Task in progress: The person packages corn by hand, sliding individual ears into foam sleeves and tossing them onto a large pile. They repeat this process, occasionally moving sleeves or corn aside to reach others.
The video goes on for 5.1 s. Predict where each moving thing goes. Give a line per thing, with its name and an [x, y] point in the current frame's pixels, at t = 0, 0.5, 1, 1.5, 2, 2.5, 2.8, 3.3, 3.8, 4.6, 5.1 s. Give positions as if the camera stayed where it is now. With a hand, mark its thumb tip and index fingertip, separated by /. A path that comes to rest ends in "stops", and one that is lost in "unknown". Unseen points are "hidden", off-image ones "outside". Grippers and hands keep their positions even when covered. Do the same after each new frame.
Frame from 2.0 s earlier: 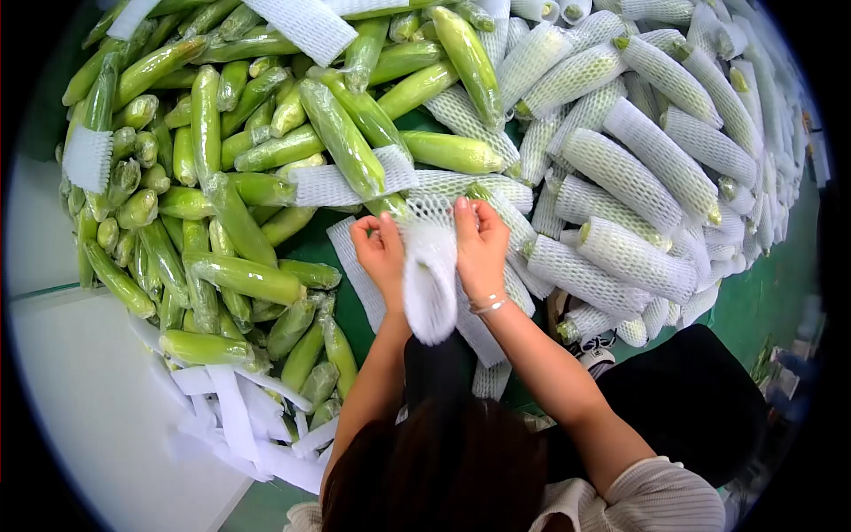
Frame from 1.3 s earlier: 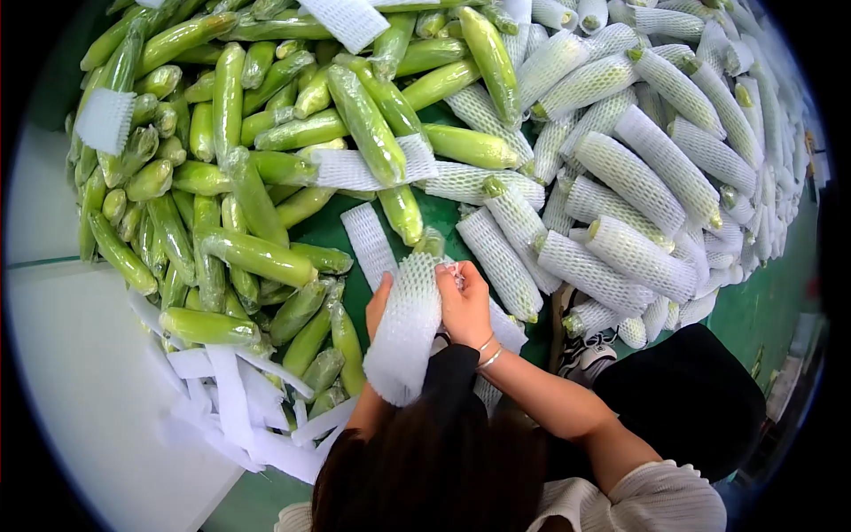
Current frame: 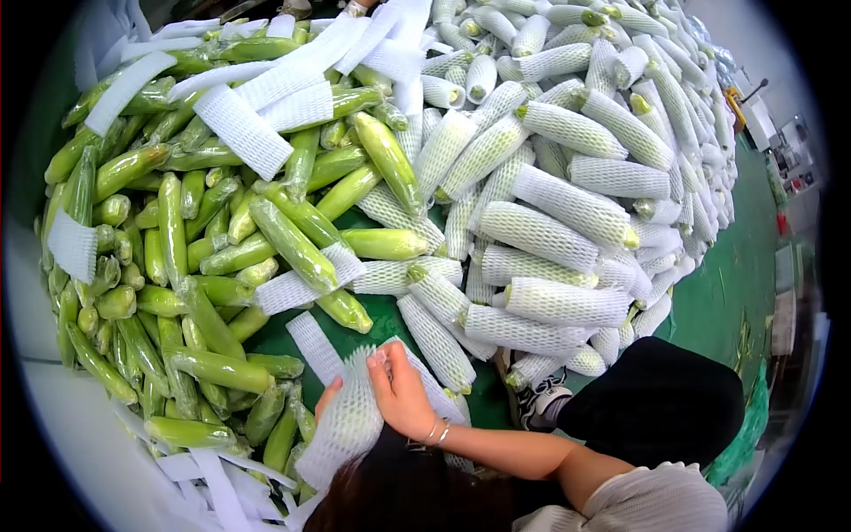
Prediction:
white foam net sleeve: [346, 419] [396, 378] [412, 265] hidden hidden hidden hidden hidden hidden hidden hidden
plastic-wrapped ear of corn: [352, 410] [404, 381] [411, 261] hidden hidden hidden hidden hidden hidden hidden hidden
white foam net sleeve: [303, 283] [303, 283] [303, 283] [298, 284] [557, 370] [353, 334] [376, 347] [321, 435] [351, 407] [602, 102] hidden
plastic-wrapped ear of corn: [308, 219] [308, 219] [308, 219] [308, 219] [308, 219] [308, 219] [335, 281] [335, 405] [357, 408] [601, 111] hidden
left hand: [345, 373]/[357, 374] [363, 369]/[359, 378] [375, 328]/[356, 324] [284, 296]/[283, 306] [326, 351]/[328, 346] [324, 315]/[329, 316] [356, 308]/[344, 311] [333, 404]/[351, 400] [338, 378]/[339, 392] [362, 287]/[356, 287] [410, 370]/[422, 365]
right hand: [366, 361]/[375, 358] [387, 359]/[396, 355] [420, 315]/[431, 275] [342, 274]/[345, 249] [454, 310]/[449, 294] [384, 284]/[371, 290] [377, 321]/[384, 315] [336, 361]/[348, 371] [372, 370]/[372, 378] [504, 222]/[494, 220] [455, 335]/[449, 318]

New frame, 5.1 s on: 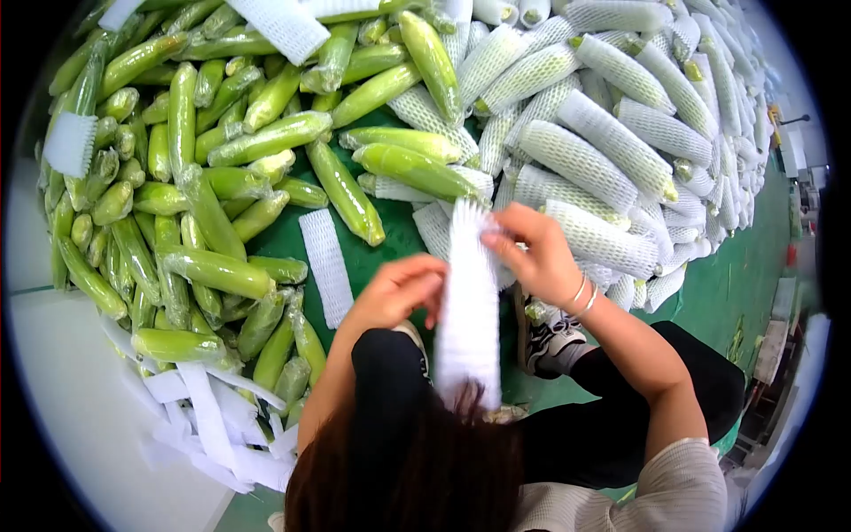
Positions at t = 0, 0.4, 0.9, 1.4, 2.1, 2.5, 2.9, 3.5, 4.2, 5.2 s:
white foam net sleeve: [468, 303] [499, 188] [424, 259] [350, 294] [426, 311] [390, 316] [380, 254] [702, 10] hidden hidden
plastic-wrapped ear of corn: [416, 172] [416, 172] [405, 168] [357, 288] [420, 306] [390, 319] [380, 250] [702, 10] hidden hidden
white foam net sleeve: [326, 267] [326, 267] [326, 267] [326, 267] [326, 267] [326, 267] [326, 267] [314, 239] [320, 272] [294, 233]
plastic-wrapped ear of corn: [346, 193] [346, 193] [346, 193] [346, 193] [346, 193] [346, 193] [346, 193] [346, 193] [346, 193] [325, 217]
left hand: [434, 278]/[447, 275] [439, 188]/[444, 172] [419, 197]/[451, 201] [368, 282]/[372, 278] [374, 272]/[366, 295] [368, 281]/[371, 296] [355, 268]/[361, 274] [325, 251]/[304, 244] [331, 239]/[334, 219] [313, 210]/[311, 199]
right hand: [492, 243]/[488, 223] [461, 193]/[462, 182] [456, 215]/[474, 230] [392, 251]/[398, 252] [399, 263]/[404, 274] [403, 271]/[404, 281] [398, 277]/[398, 269] [720, 44]/[715, 41] [354, 216]/[356, 211] [341, 176]/[350, 194]

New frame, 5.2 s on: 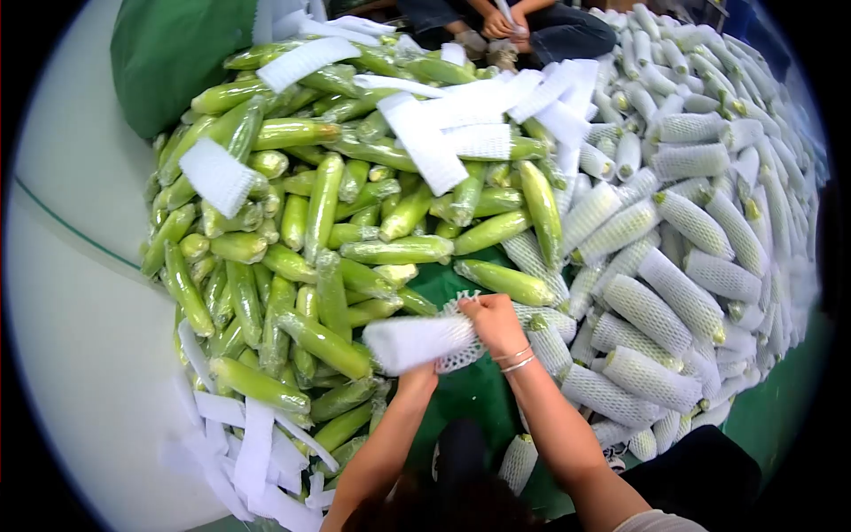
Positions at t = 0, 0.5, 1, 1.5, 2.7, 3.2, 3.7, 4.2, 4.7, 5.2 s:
white foam net sleeve: [420, 342] [444, 294] [437, 304] [503, 291] [694, 136] hidden hidden hidden hidden hidden
plastic-wrapped ear of corn: [445, 335] [446, 313] [436, 309] [505, 285] [701, 142] hidden hidden hidden hidden hidden
white foam net sleeve: [423, 142] [423, 142] [423, 142] [423, 142] [562, 304] [538, 274] [432, 412] [460, 386] [630, 279] hidden
plastic-wrapped ear of corn: [540, 213] [540, 213] [540, 213] [540, 213] [540, 213] [550, 203] [459, 396] [467, 380] [624, 281] hidden
left hand: [432, 325]/[430, 314] [418, 302]/[428, 302] [413, 302]/[422, 312] [466, 301]/[461, 304] [534, 268]/[536, 260] [562, 234]/[565, 251] [459, 370]/[472, 374] [460, 363]/[458, 375] [521, 295]/[509, 276] [452, 247]/[448, 241]
right hand: [461, 304]/[464, 319] [458, 292]/[458, 305] [463, 307]/[451, 320] [480, 339]/[495, 304] [543, 267]/[544, 266] [565, 255]/[566, 264] [484, 359]/[486, 366] [491, 358]/[488, 364] [621, 278]/[594, 272] [517, 225]/[534, 208]

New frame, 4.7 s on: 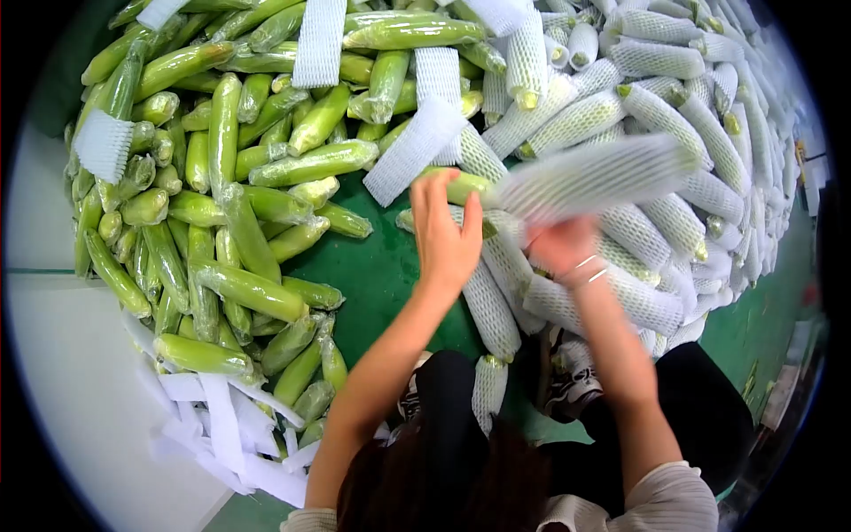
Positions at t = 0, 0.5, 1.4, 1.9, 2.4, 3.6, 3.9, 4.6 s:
white foam net sleeve: [414, 150] [419, 138] [478, 210] [419, 230] [392, 186] hidden hidden hidden
plastic-wrapped ear of corn: [463, 188] [463, 188] [423, 182] [414, 210] [393, 177] hidden hidden hidden
white foam net sleeve: [503, 13] [503, 13] [503, 13] [503, 13] [503, 13] [503, 13] [498, 11] outside
left hand: [459, 198]/[441, 177] [372, 150]/[366, 143] [450, 186]/[449, 205] [391, 204]/[405, 203] [392, 171]/[400, 162] [343, 79]/[332, 77] [454, 45]/[451, 35] [452, 196]/[456, 194]
right hand: [586, 175]/[552, 167] [447, 114]/[468, 93] [472, 212]/[471, 194] [420, 173]/[422, 182] [440, 211]/[441, 164] [680, 144]/[669, 110] outside outside

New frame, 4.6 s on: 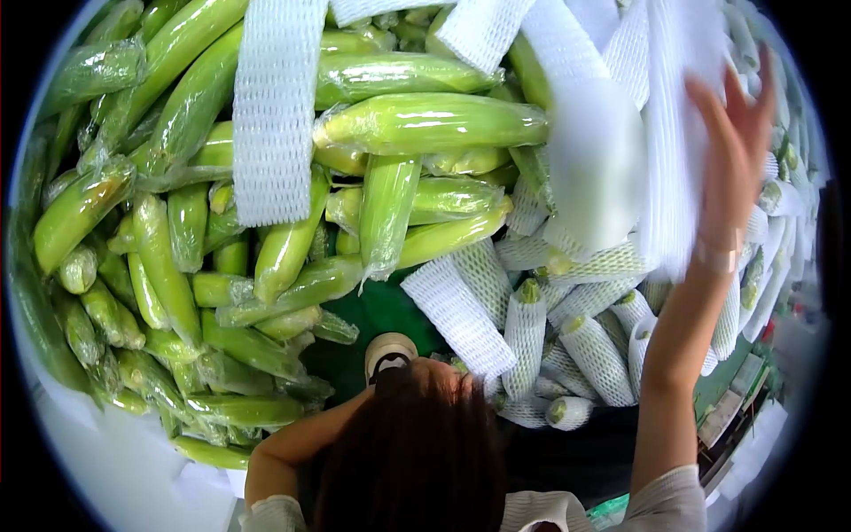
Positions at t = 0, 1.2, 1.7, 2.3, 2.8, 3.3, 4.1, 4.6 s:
white foam net sleeve: [678, 146] [369, 300] [444, 367] [455, 293] [608, 246] [648, 194] stops
plastic-wrapped ear of corn: [448, 235] [448, 235] [473, 286] [456, 293] [587, 213] [647, 171] stops
white foam net sleeve: [459, 317] [459, 317] [459, 317] [459, 317] [459, 317] [444, 285] [502, 339] [485, 369]
plastic-wrapped ear of corn: [388, 213] [388, 213] [388, 213] [388, 213] [388, 213] [388, 213] [388, 213] [486, 284]
left hand: [454, 367]/[457, 354] [394, 239]/[370, 222] [427, 324]/[427, 343] [466, 229]/[465, 260] [531, 254]/[529, 250] [399, 286]/[392, 262] [417, 265]/[422, 252] [450, 290]/[494, 311]
right hand: [688, 79]/[735, 52] [440, 263]/[421, 256] [461, 368]/[472, 364] [515, 242]/[518, 243] [616, 308]/[642, 275] [442, 300]/[455, 259] [463, 263]/[454, 267] [515, 357]/[521, 341]

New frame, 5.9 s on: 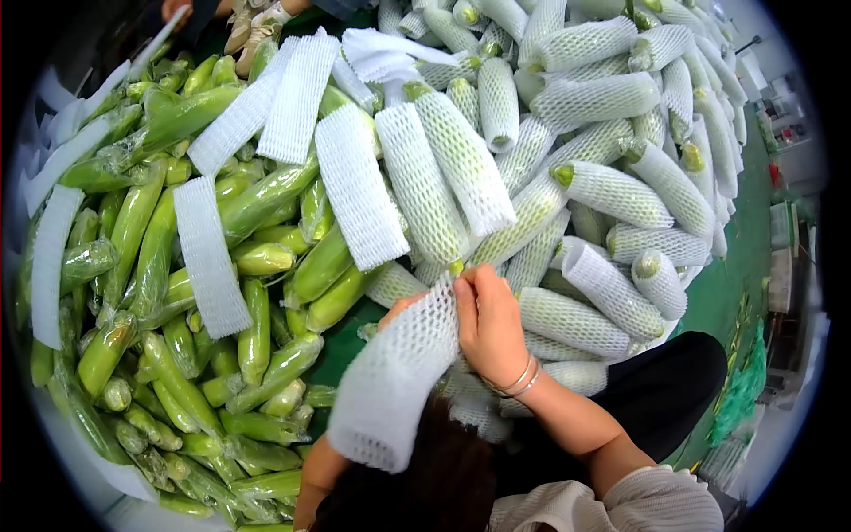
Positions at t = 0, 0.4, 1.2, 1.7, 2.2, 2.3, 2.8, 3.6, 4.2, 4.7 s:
plastic-wrapped ear of corn: [455, 146] [443, 129] [465, 145] stops
white foam net sleeve: [395, 375] [427, 345] [551, 202] [542, 176] stops
plastic-wrapped ear of corn: [406, 352] [430, 348] [551, 201] [542, 176] stops
white foam net sleeve: [360, 186] [360, 186] [360, 186] [336, 230] [417, 256] [352, 221] [306, 338] [302, 326] [346, 344] [461, 297]
plastic-wrapped ear of corn: [323, 263] [323, 263] [323, 263] [323, 263] [323, 263] [323, 263] [307, 277] [298, 326] [336, 317] [454, 290]
white foam net sleeve: [210, 257] [210, 257] [210, 257] [210, 257] [210, 257] [210, 257] [210, 257] [222, 247] [248, 257] [248, 257]
left hand: [421, 304]/[440, 304] [343, 269]/[355, 268] [254, 243]/[252, 240] [272, 275]/[274, 261] [320, 195]/[321, 188] [333, 156]/[328, 156] [263, 272]/[257, 278] [242, 316]/[235, 324] [296, 278]/[320, 256] [388, 184]/[399, 185]
right hand: [466, 283]/[470, 285] [454, 167]/[468, 124] [511, 133]/[528, 89] [331, 133]/[335, 113] [421, 200]/[402, 199] [398, 207]/[392, 196] [300, 274]/[295, 279] [286, 302]/[293, 306] [331, 259]/[341, 261] [462, 192]/[460, 177]

